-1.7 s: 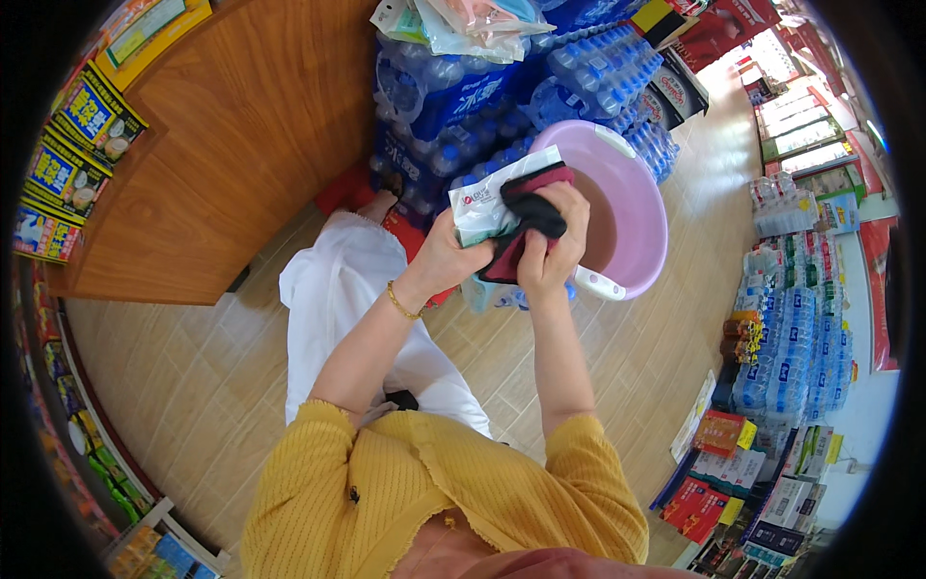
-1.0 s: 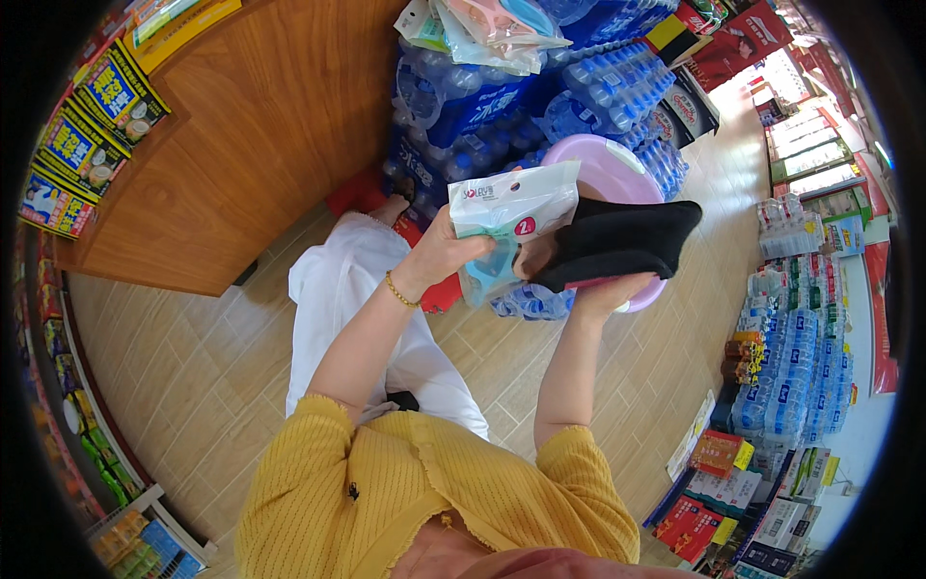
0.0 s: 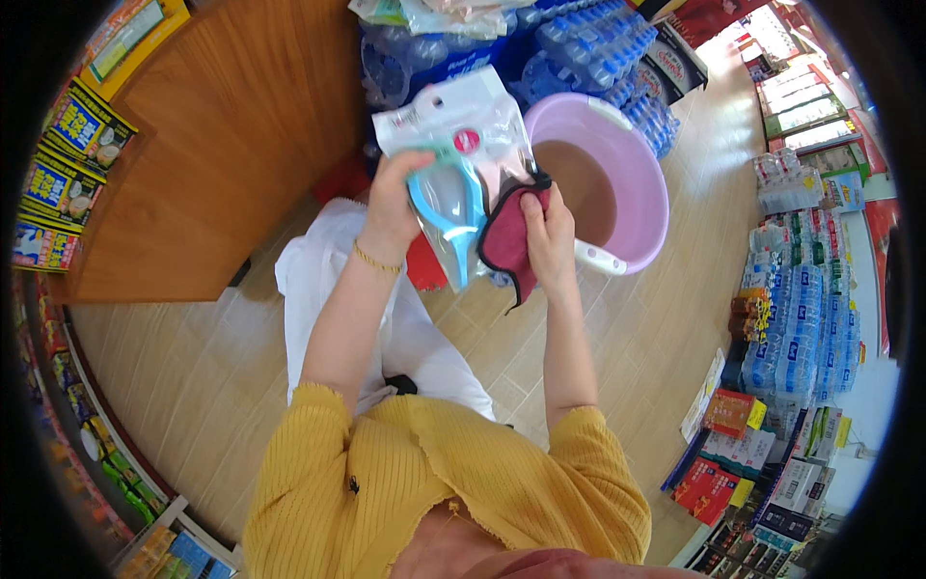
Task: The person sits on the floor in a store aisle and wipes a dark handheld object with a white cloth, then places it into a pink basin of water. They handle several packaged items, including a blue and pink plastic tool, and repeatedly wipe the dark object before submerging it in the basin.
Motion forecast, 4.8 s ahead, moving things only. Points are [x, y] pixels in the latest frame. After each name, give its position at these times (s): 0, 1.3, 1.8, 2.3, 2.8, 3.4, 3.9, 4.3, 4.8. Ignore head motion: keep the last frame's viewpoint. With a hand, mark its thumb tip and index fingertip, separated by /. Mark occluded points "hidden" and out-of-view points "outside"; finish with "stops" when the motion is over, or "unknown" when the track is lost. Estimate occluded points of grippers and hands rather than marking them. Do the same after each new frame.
black and maroon cloth: [511, 234] [524, 213] [527, 215] [502, 232] [544, 214] [590, 223] [585, 230] [621, 210] [521, 187]
pack of blue and pink clips: [460, 181] [444, 136] [456, 137] [452, 131] [468, 143] [520, 181] [499, 244] [498, 226] [502, 276]
left hand: [428, 157]/[440, 138] [464, 174]/[449, 142] [467, 171]/[455, 142] [463, 162]/[457, 138] [481, 180]/[473, 149] [445, 191]/[463, 186] [517, 225]/[539, 169] [512, 188]/[515, 174] [523, 229]/[528, 194]
right hand: [526, 196]/[528, 183] [551, 182]/[537, 166] [547, 187]/[532, 171] [511, 215]/[510, 197] [552, 193]/[550, 179] [600, 209]/[595, 191] [584, 221]/[565, 191] [641, 203]/[630, 187] [536, 161]/[537, 142]

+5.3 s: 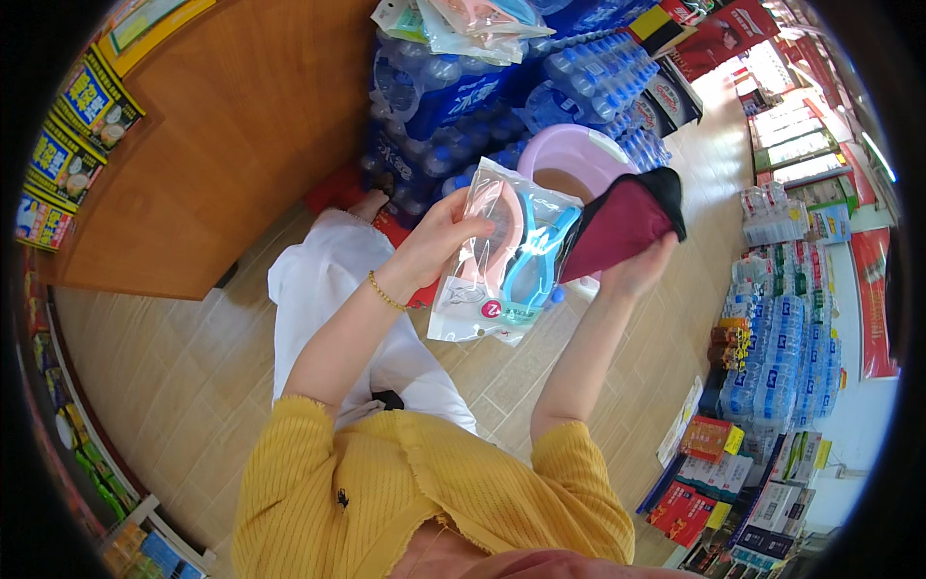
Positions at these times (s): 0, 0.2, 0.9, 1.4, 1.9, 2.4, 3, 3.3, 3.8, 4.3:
black and maroon cloth: [622, 223] [609, 228] [522, 220] [520, 243] [551, 237] [615, 236] [543, 209] [545, 202] [541, 215] [555, 238]
pack of blue and pink clips: [506, 253] [503, 251] [474, 269] [493, 281] [489, 272] [498, 249] [509, 217] [491, 195] [472, 201] [486, 218]
left hand: [493, 227]/[501, 201] [489, 220]/[498, 195] [512, 246]/[515, 222] [500, 266]/[502, 258] [474, 239]/[482, 215] [474, 215]/[478, 191] [509, 256]/[514, 180] [511, 242]/[523, 191] [500, 239]/[520, 195] [522, 249]/[537, 209]
right hand: [673, 232]/[658, 197] [644, 263]/[620, 206] [528, 227]/[525, 197] [522, 233]/[532, 229] [560, 225]/[564, 227] [655, 247]/[651, 217] [544, 233]/[549, 186] [538, 218]/[543, 193] [545, 220]/[535, 200] [564, 223]/[557, 208]

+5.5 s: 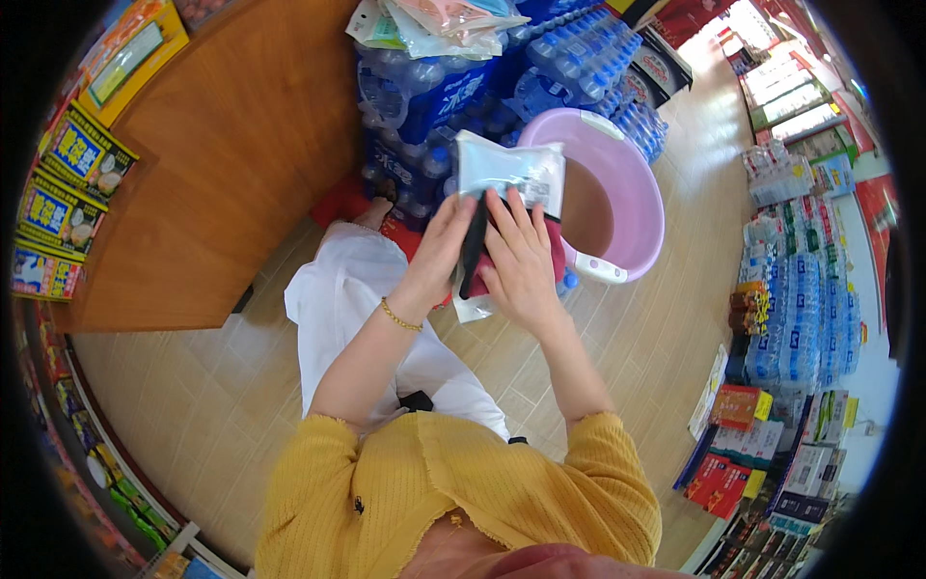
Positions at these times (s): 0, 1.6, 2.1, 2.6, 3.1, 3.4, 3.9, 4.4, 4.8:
black and maroon cloth: [509, 255] [574, 251] [539, 161] [519, 157] [601, 187] [586, 182] [579, 197] [574, 226] [574, 226]
pack of blue and pink clips: [506, 203] [521, 182] [505, 181] [503, 200] [506, 193] [507, 199] [502, 189] [498, 183] [490, 178]
left hand: [469, 201]/[482, 191] [496, 163]/[501, 152] [503, 176]/[501, 153] [502, 188]/[501, 161] [472, 181]/[477, 157] [471, 186]/[478, 161] [468, 176]/[473, 156] [462, 168]/[469, 153] [452, 164]/[463, 151]
right hand: [491, 267]/[483, 213] [581, 238]/[580, 202] [574, 154]/[595, 115] [532, 156]/[523, 124] [619, 171]/[592, 152] [596, 170]/[601, 146] [592, 203]/[602, 187] [608, 238]/[618, 233] [548, 235]/[549, 215]

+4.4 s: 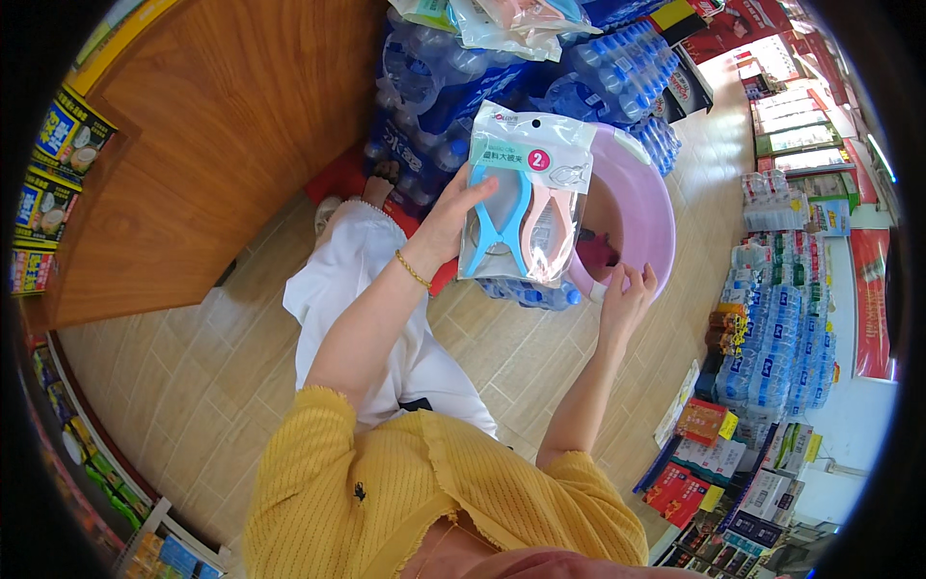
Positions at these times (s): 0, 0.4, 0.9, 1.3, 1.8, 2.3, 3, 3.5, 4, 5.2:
pack of blue and pink clips: [525, 197] [517, 189] [558, 201] [649, 195] [629, 190] outside hidden hidden hidden hidden
pack of blue and pink clips: [532, 12] [532, 12] [532, 12] [532, 12] [532, 12] [532, 12] [532, 12] [532, 12] outside [641, 73]
left hand: [495, 179]/[499, 159] [484, 172]/[493, 155] [466, 176]/[503, 155] [509, 209]/[519, 191] [522, 246]/[528, 218] [146, 43]/outside unknown
right hand: [621, 265]/[630, 260] [573, 264]/[572, 238] [601, 268]/[607, 232] [648, 282]/[667, 253] [636, 280]/[650, 250] [560, 216]/[541, 136] [500, 277]/[499, 245] [502, 311]/[498, 285] [489, 308]/[487, 284] [511, 313]/[508, 288]

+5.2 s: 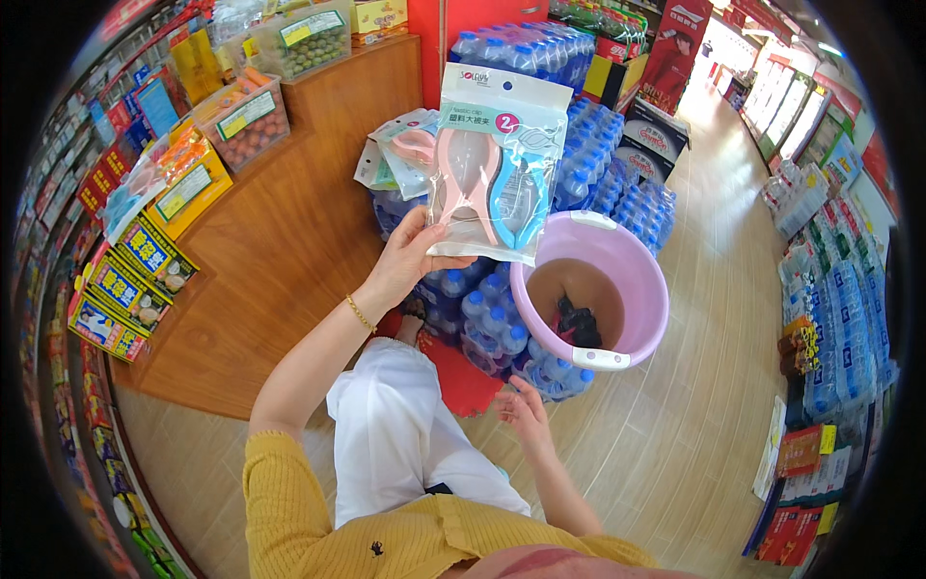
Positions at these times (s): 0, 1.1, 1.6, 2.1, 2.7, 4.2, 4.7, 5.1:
pack of blue and pink clips: [492, 166] [314, 85] [194, 124] [181, 140] stops
pack of blue and pink clips: [409, 148] [409, 148] [409, 148] [409, 148] [409, 148] [467, 194] [525, 343] [521, 338]
left hand: [441, 222]/[454, 214] [305, 155]/[317, 145] [179, 135]/[203, 136] [191, 149]/[219, 142] [429, 172]/[429, 195] [415, 261]/[414, 281] [474, 423]/[475, 425] [469, 422]/[476, 411]
right hand: [515, 397]/[513, 379] [515, 395]/[513, 376] [501, 393]/[499, 374] [504, 401]/[500, 384] [504, 398]/[499, 383] [538, 384]/[517, 365] [562, 414]/[566, 376] [557, 421]/[569, 377]

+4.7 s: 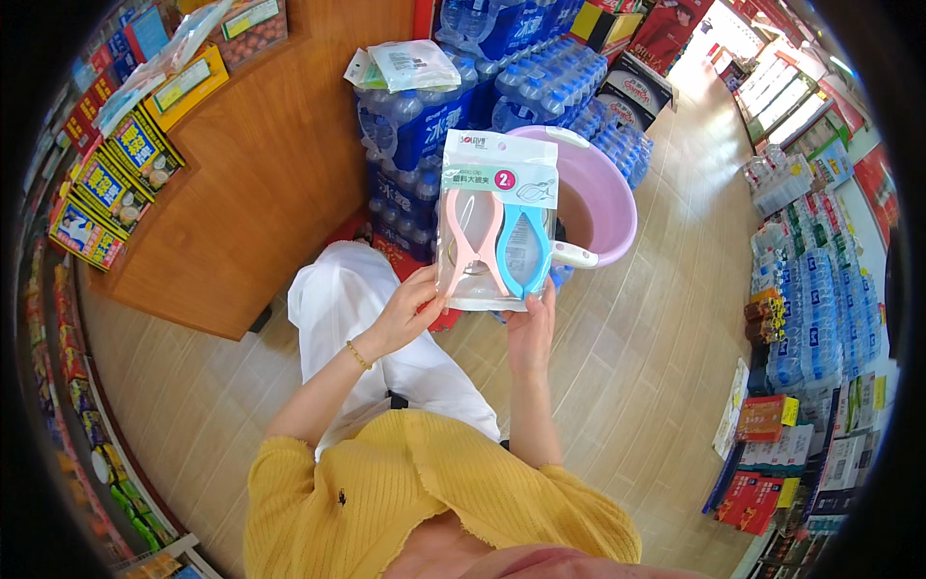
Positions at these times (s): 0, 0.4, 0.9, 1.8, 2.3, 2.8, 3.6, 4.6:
pack of blue and pink clips: [496, 221] [493, 214] [469, 215] [446, 253] [323, 104] [61, 138] [72, 176] [63, 176]
left hand: [445, 301]/[445, 305] [439, 302]/[447, 291] [419, 285]/[407, 240] [427, 289]/[407, 240] [299, 163]/[257, 129] [49, 150]/[46, 159] [56, 190]/[61, 198] [217, 188]/[214, 164]
right hand: [532, 296]/[536, 265] [528, 300]/[539, 262] [504, 300]/[515, 264] [525, 233]/[531, 202] [516, 237]/[520, 212] [485, 271]/[488, 249] [466, 265]/[469, 242] [408, 104]/[404, 66]

